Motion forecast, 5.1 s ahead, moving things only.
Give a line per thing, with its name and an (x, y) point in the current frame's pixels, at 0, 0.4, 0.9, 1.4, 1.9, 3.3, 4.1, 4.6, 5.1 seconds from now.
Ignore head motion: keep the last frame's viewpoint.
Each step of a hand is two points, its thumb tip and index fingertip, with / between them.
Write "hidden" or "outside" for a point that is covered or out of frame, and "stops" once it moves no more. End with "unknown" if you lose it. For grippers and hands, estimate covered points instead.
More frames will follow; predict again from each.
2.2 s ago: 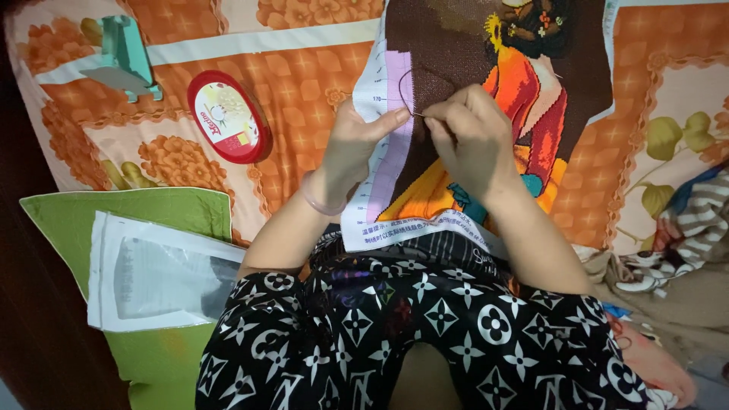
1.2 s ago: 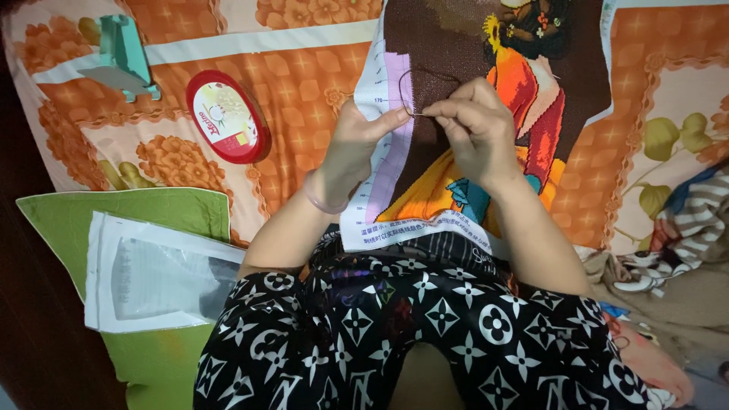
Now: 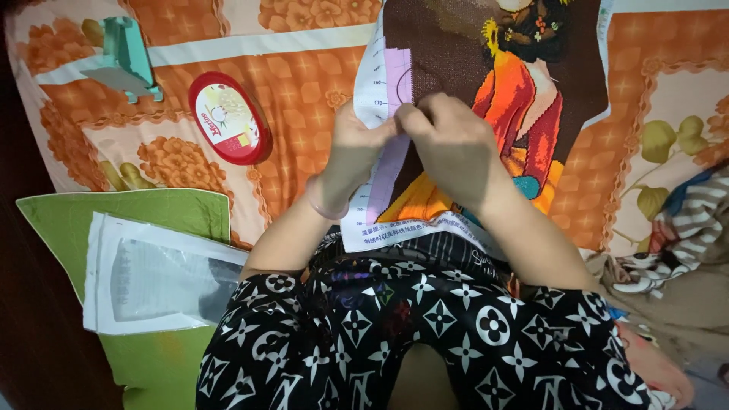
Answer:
sewing needle with brown thread: (434, 98) (451, 76) (431, 96) (417, 110) stops
left hand: (417, 117)/(404, 103) (406, 115)/(402, 90) (412, 101)/(403, 88) (413, 100)/(404, 90) (410, 101)/(404, 95) (411, 107)/(410, 90) (413, 106)/(415, 106) (414, 103)/(401, 88) (411, 101)/(401, 88)
right hand: (413, 108)/(406, 109) (474, 72)/(472, 72) (438, 142)/(430, 140) (442, 114)/(426, 110) (444, 118)/(426, 109) (442, 111)/(430, 107) (429, 107)/(425, 108) (449, 152)/(444, 167) (437, 111)/(427, 107)

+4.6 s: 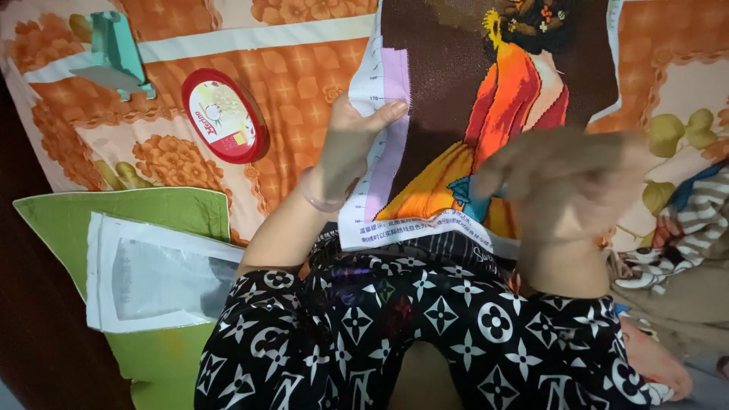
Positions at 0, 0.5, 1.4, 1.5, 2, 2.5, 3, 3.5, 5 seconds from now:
right hand: (447, 160)/(442, 175) (436, 112)/(424, 108) (438, 115)/(423, 108) (440, 115)/(422, 108) (437, 115)/(423, 104) (442, 106)/(426, 104) (435, 106)/(427, 101) (439, 112)/(425, 109) (441, 107)/(430, 110)

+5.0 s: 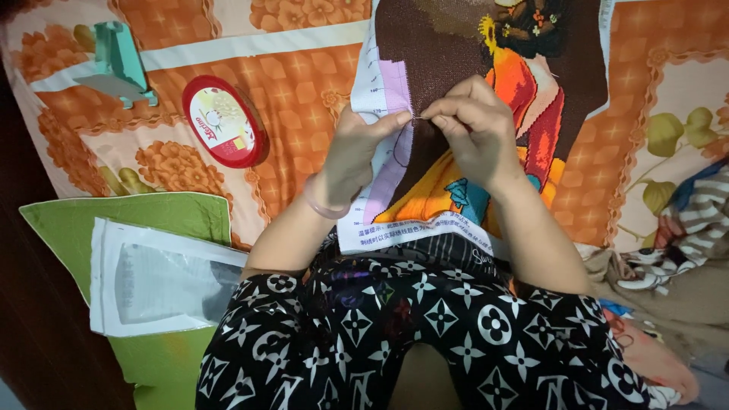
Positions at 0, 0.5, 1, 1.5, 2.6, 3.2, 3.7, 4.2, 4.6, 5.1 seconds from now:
left hand: (420, 110)/(400, 96) (416, 115)/(404, 101) (396, 112)/(395, 99) (407, 104)/(398, 88) (408, 108)/(396, 95) (412, 109)/(401, 98) (412, 105)/(400, 87) (414, 103)/(406, 86) (410, 107)/(401, 93) (396, 105)/(386, 90)
right hand: (437, 108)/(426, 111) (424, 111)/(420, 109) (521, 150)/(482, 179) (439, 111)/(424, 110) (434, 117)/(420, 112) (433, 107)/(423, 109) (437, 106)/(424, 109) (435, 107)/(427, 108) (406, 107)/(405, 118) (430, 153)/(425, 162)

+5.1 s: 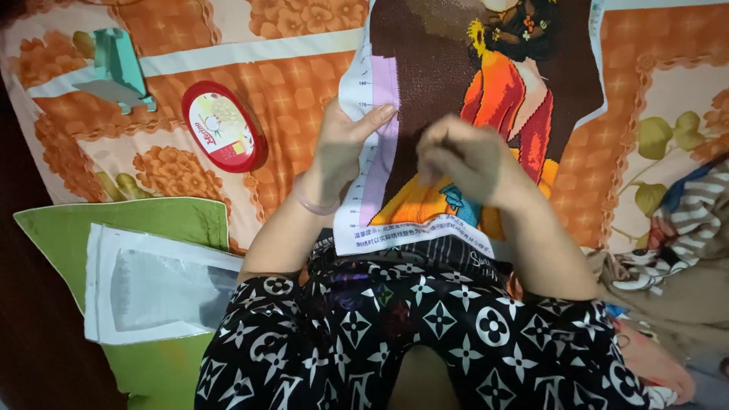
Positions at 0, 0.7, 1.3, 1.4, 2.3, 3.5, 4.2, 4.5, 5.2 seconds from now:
sewing needle with brown thread: hidden (406, 112) (409, 113) (409, 113) (411, 115) (413, 118) (416, 119) stops
left hand: (394, 108)/(384, 94) (403, 107)/(393, 97) (405, 108)/(395, 97) (405, 110)/(396, 99) (401, 112)/(399, 97) (405, 114)/(391, 113) (407, 116)/(397, 102) (416, 117)/(407, 100) (423, 118)/(411, 97)
right hand: (428, 154)/(424, 163) (433, 113)/(413, 111) (434, 105)/(418, 106) (433, 105)/(417, 108) (431, 111)/(419, 108) (440, 117)/(422, 112) (442, 113)/(426, 115) (443, 112)/(430, 117) (428, 113)/(424, 113)

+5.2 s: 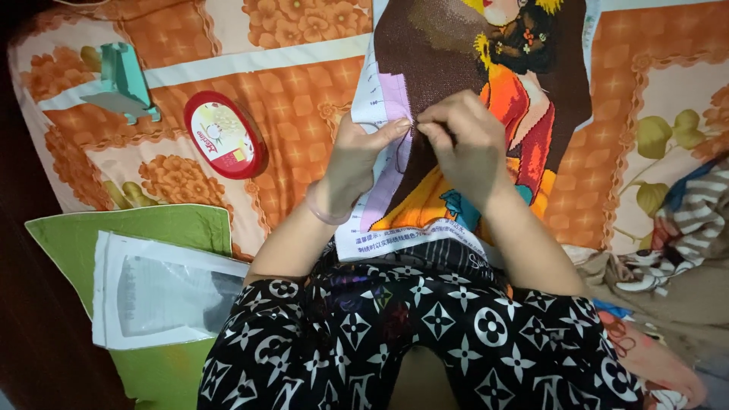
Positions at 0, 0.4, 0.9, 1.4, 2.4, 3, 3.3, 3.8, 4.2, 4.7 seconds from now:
sewing needle with brown thread: (413, 124) (398, 113) (432, 91) (421, 100) (404, 113) (409, 113) stops
left hand: (415, 122)/(404, 102) (409, 114)/(402, 101) (389, 114)/(384, 119) (389, 109)/(387, 97) (398, 107)/(388, 97) (406, 109)/(393, 102) (407, 108)/(393, 102) (409, 112)/(396, 106) (397, 105)/(390, 96) (396, 98)/(388, 80)
right hand: (420, 117)/(416, 117) (412, 107)/(411, 117) (444, 85)/(443, 91) (470, 175)/(451, 201) (430, 117)/(412, 111) (430, 105)/(419, 108) (431, 105)/(421, 108) (419, 109)/(418, 109) (449, 119)/(428, 127) (425, 113)/(419, 113)

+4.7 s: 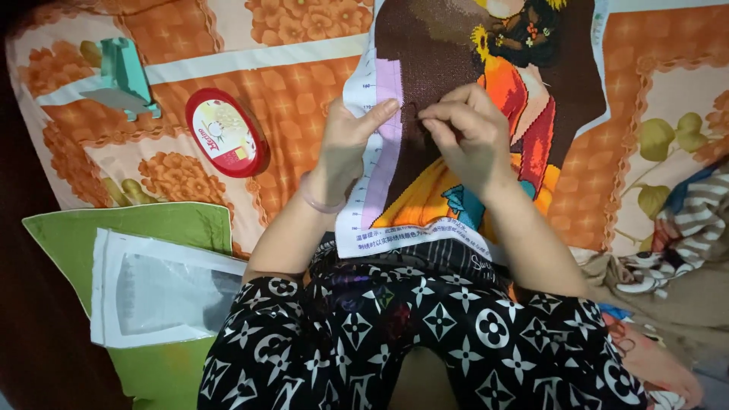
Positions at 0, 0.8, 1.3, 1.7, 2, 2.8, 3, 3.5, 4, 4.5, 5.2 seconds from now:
sewing needle with brown thread: (417, 117) (409, 109) (409, 109) (410, 110) (407, 109) (411, 109) (412, 110) (411, 101) (414, 103) stops
left hand: (401, 97)/(393, 78) (401, 103)/(394, 85) (405, 101)/(397, 79) (406, 103)/(398, 86) (406, 110)/(398, 98) (404, 98)/(397, 81) (405, 96)/(398, 78) (410, 98)/(403, 79) (409, 99)/(404, 82) (406, 98)/(404, 86) (410, 102)/(406, 77)
right hand: (431, 113)/(424, 113) (427, 106)/(417, 108) (430, 105)/(418, 106) (430, 106)/(419, 106) (420, 105)/(418, 103) (415, 140)/(409, 136) (429, 108)/(422, 104) (437, 103)/(421, 102) (431, 99)/(421, 100) (435, 103)/(425, 100) (434, 106)/(428, 103)

